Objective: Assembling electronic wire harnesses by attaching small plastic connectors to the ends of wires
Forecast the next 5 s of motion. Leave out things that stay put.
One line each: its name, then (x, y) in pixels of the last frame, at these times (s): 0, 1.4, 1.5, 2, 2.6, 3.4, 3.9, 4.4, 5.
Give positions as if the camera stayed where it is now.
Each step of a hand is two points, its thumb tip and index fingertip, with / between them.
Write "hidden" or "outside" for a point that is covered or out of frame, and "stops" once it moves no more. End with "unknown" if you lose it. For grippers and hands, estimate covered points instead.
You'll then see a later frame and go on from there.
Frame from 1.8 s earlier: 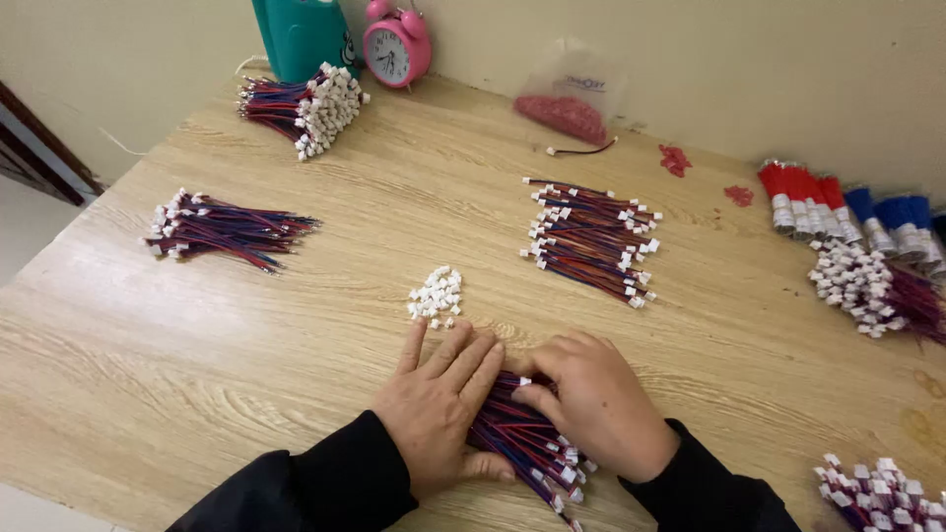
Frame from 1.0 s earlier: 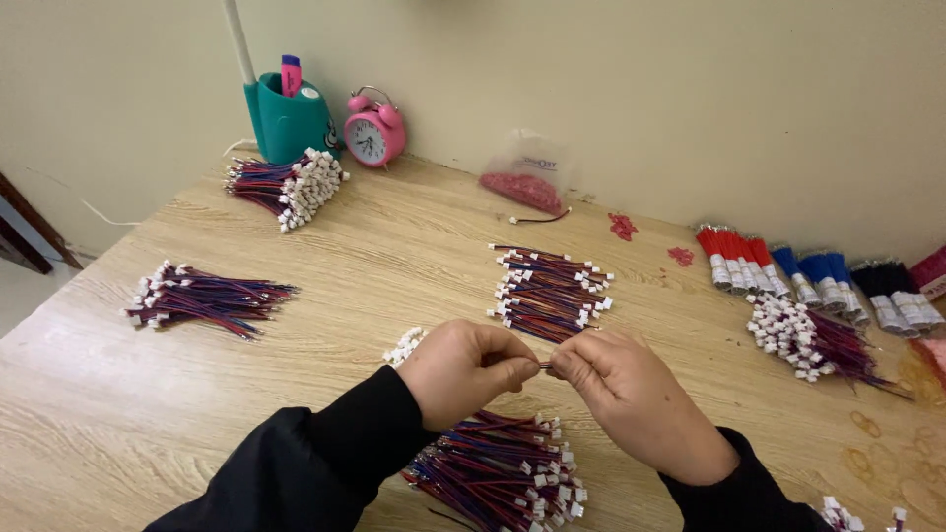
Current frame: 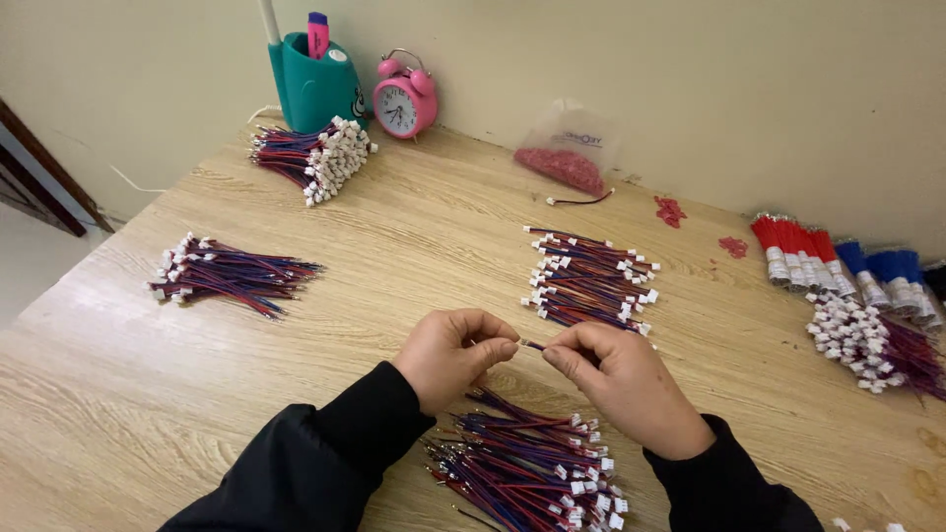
red and blue wire pair: (553, 352) (559, 368) (557, 370) (558, 374) (568, 373) stops
small white plastic connector: hidden hidden hidden hidden (481, 327) (522, 354) stops
left hand: (515, 347)/(514, 345) (457, 337)/(461, 318) (460, 359)/(463, 342) (464, 364)/(459, 349) (488, 330)/(483, 333) (512, 347)/(525, 346) (516, 350)/(525, 350) (520, 350)/(521, 360) (519, 352)/(522, 358)
right hand: (548, 354)/(552, 362) (542, 359)/(535, 361) (541, 360)/(534, 362) (542, 362)/(534, 366) (546, 363)/(550, 376) (548, 362)/(549, 374) (552, 363)/(558, 383) (549, 364)/(555, 381) (540, 366)/(540, 378)

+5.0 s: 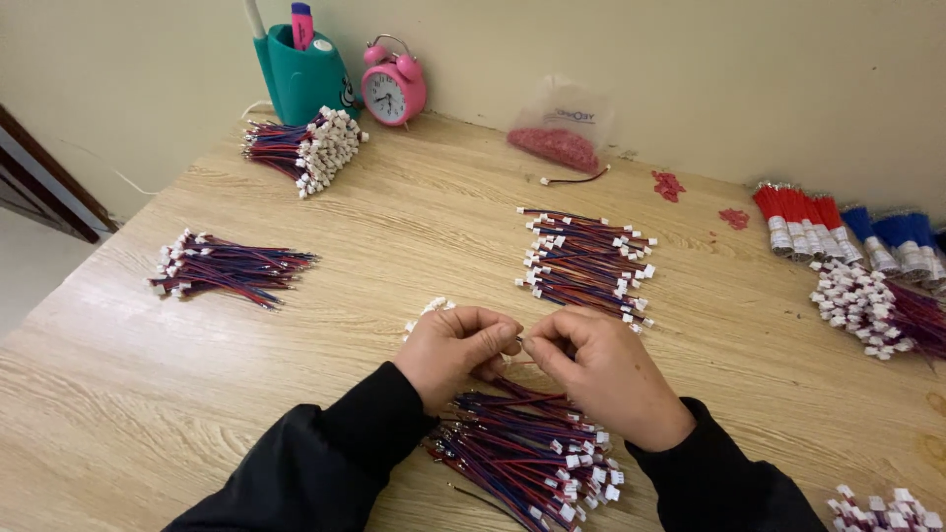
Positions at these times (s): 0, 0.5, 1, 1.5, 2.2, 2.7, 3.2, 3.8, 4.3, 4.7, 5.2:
red and blue wire pair: (559, 352) (560, 340) (542, 335) (545, 337) (545, 339) (546, 336) (545, 339) (558, 315) (530, 323) stops
small white plastic connector: (519, 337) (510, 328) (500, 327) (502, 328) (504, 328) (501, 328) (506, 330) (521, 299) (515, 316) stops
red and blue wire pair: hidden hidden hidden hidden hidden hidden hidden hidden (539, 396) (543, 380) (560, 347)
left hand: (512, 329)/(515, 336) (502, 320)/(507, 318) (496, 318)/(498, 305) (498, 322)/(500, 305) (500, 322)/(499, 307) (499, 321)/(502, 305) (502, 320)/(502, 306) (522, 293)/(519, 282) (517, 392)/(527, 375) (545, 405)/(539, 354) (499, 350)/(493, 359)
right hand: (530, 341)/(531, 353) (524, 336)/(518, 333) (516, 355)/(507, 349) (523, 336)/(532, 338) (521, 334)/(529, 341) (523, 331)/(532, 336) (520, 328)/(529, 334) (555, 330)/(553, 323) (551, 405)/(558, 398) (583, 381)/(573, 376) (619, 354)/(616, 342)

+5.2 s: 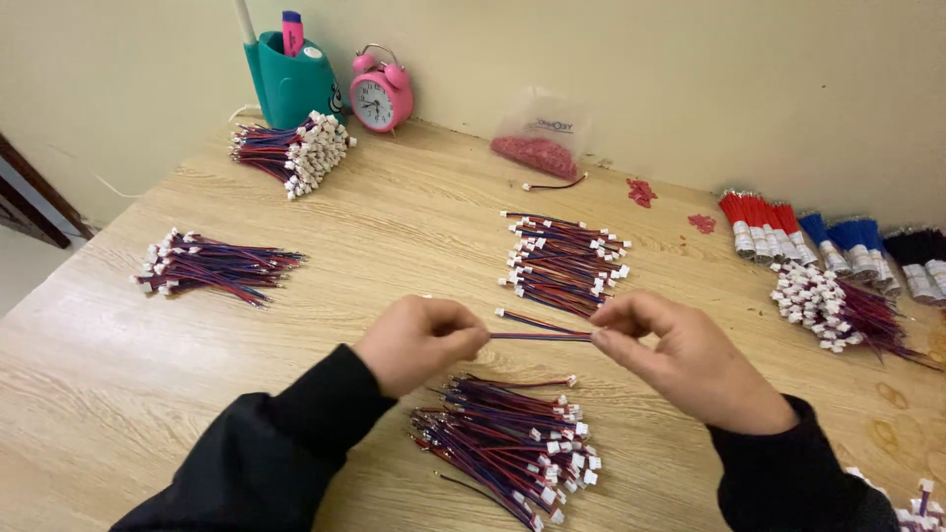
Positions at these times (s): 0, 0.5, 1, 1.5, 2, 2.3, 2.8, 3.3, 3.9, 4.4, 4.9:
red and blue wire pair: (542, 335) (530, 343) (523, 333) (526, 334) (521, 342) (517, 339) (515, 348) (518, 349) (532, 340) stops
left hand: (485, 340)/(479, 348) (491, 341)/(489, 351) (488, 328)/(486, 335) (491, 330)/(489, 335) (481, 333)/(478, 339) (449, 307)/(454, 297) (436, 349)/(426, 333) (440, 337)/(439, 339) (483, 313)/(489, 315) (483, 314)/(488, 322) (485, 318)/(490, 323)
right hand: (596, 340)/(594, 331) (506, 345)/(516, 352) (511, 334)/(515, 350) (512, 335)/(522, 353) (500, 340)/(498, 349) (504, 331)/(507, 345) (505, 339)/(507, 350) (504, 339)/(507, 352) (518, 330)/(523, 344) stops

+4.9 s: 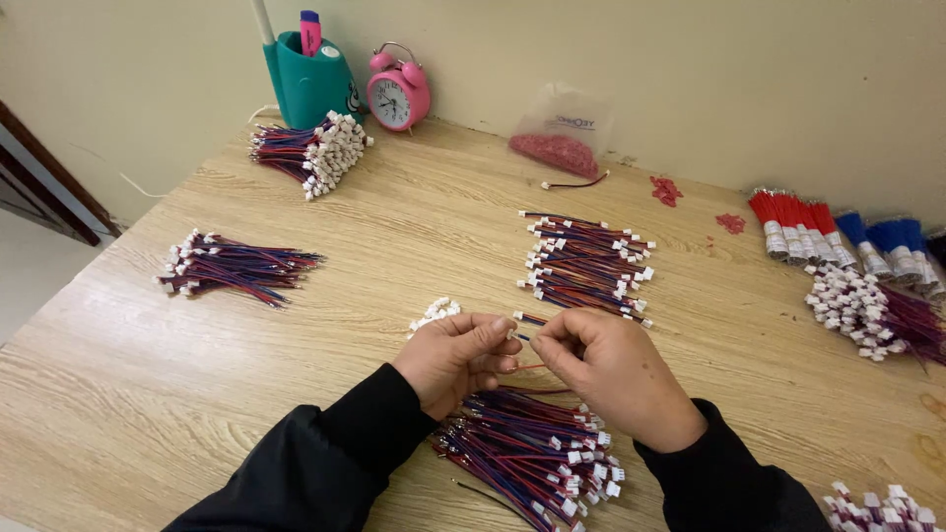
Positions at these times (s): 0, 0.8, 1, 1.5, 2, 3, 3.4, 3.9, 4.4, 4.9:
red and blue wire pair: (556, 353) (553, 354) (552, 353) (551, 353) (552, 345) (547, 337) (548, 339) (545, 344) (572, 321) (572, 321)
small white plastic connector: (511, 332) (512, 336) (512, 334) (515, 339) (515, 330) (502, 328) (503, 330) (509, 332) (523, 301) (523, 301)
red and blue wire pair: (542, 390) (542, 390) (542, 390) (542, 390) (542, 390) (542, 390) (542, 390) (542, 390) (542, 390) (560, 379)
left hand: (504, 325)/(508, 330) (507, 329)/(507, 337) (506, 328)/(506, 334) (510, 332)/(513, 339) (508, 324)/(512, 331) (500, 322)/(498, 309) (501, 322)/(499, 311) (505, 323)/(503, 313) (519, 361)/(527, 332) (558, 389)/(556, 336)
right hand: (541, 343)/(543, 355) (534, 345)/(536, 356) (531, 347)/(531, 355) (530, 347)/(535, 362) (527, 339)/(521, 346) (528, 339)/(532, 343) (529, 341)/(536, 342) (522, 336)/(529, 343) (572, 351)/(571, 339) (594, 383)/(592, 377)

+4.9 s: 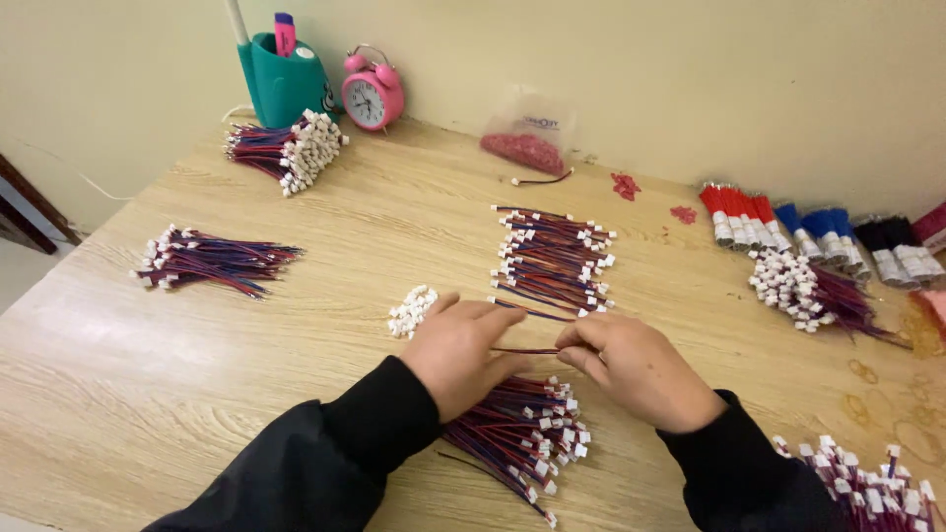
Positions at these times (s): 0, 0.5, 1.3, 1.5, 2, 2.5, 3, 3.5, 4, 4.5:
red and blue wire pair: (529, 350) (535, 334) (537, 333) (535, 326) (516, 332) (518, 326) (514, 323) stops
left hand: (528, 361)/(525, 313) (485, 330)/(483, 337) (476, 335)/(481, 343) (482, 330)/(486, 337) (489, 325)/(491, 326) (487, 323)/(485, 318) (480, 311)/(483, 321) stops
right hand: (561, 354)/(559, 350) (584, 341)/(581, 347) (602, 322)/(588, 304) (588, 323)/(572, 310) (503, 325)/(496, 333) (510, 324)/(506, 329) (502, 322)/(508, 337) (500, 315)/(498, 321) stops

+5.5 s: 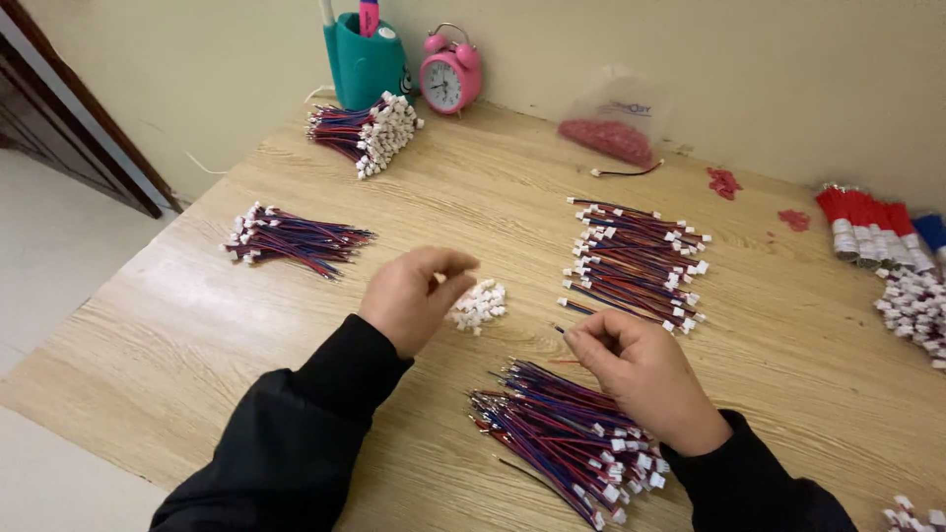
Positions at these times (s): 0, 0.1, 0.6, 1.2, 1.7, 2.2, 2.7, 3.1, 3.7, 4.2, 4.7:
left hand: (471, 281)/(473, 270) (481, 301)/(482, 291) (517, 330)/(504, 325) (545, 322)/(540, 319) (552, 336)/(555, 324) (552, 336)/(556, 323) (552, 342)/(558, 327) (547, 337)/(555, 324) (546, 337)/(553, 326) (550, 339)/(558, 329) (552, 342)/(561, 332)
right hand: (569, 336)/(575, 352) (568, 337)/(574, 357) (568, 339)/(569, 351) (582, 337)/(581, 352) (584, 340)/(588, 355) (580, 341)/(587, 357) (586, 344)/(593, 357) (588, 344)/(596, 359) (590, 345)/(598, 363) (582, 348)/(589, 360) (578, 346)/(578, 361)

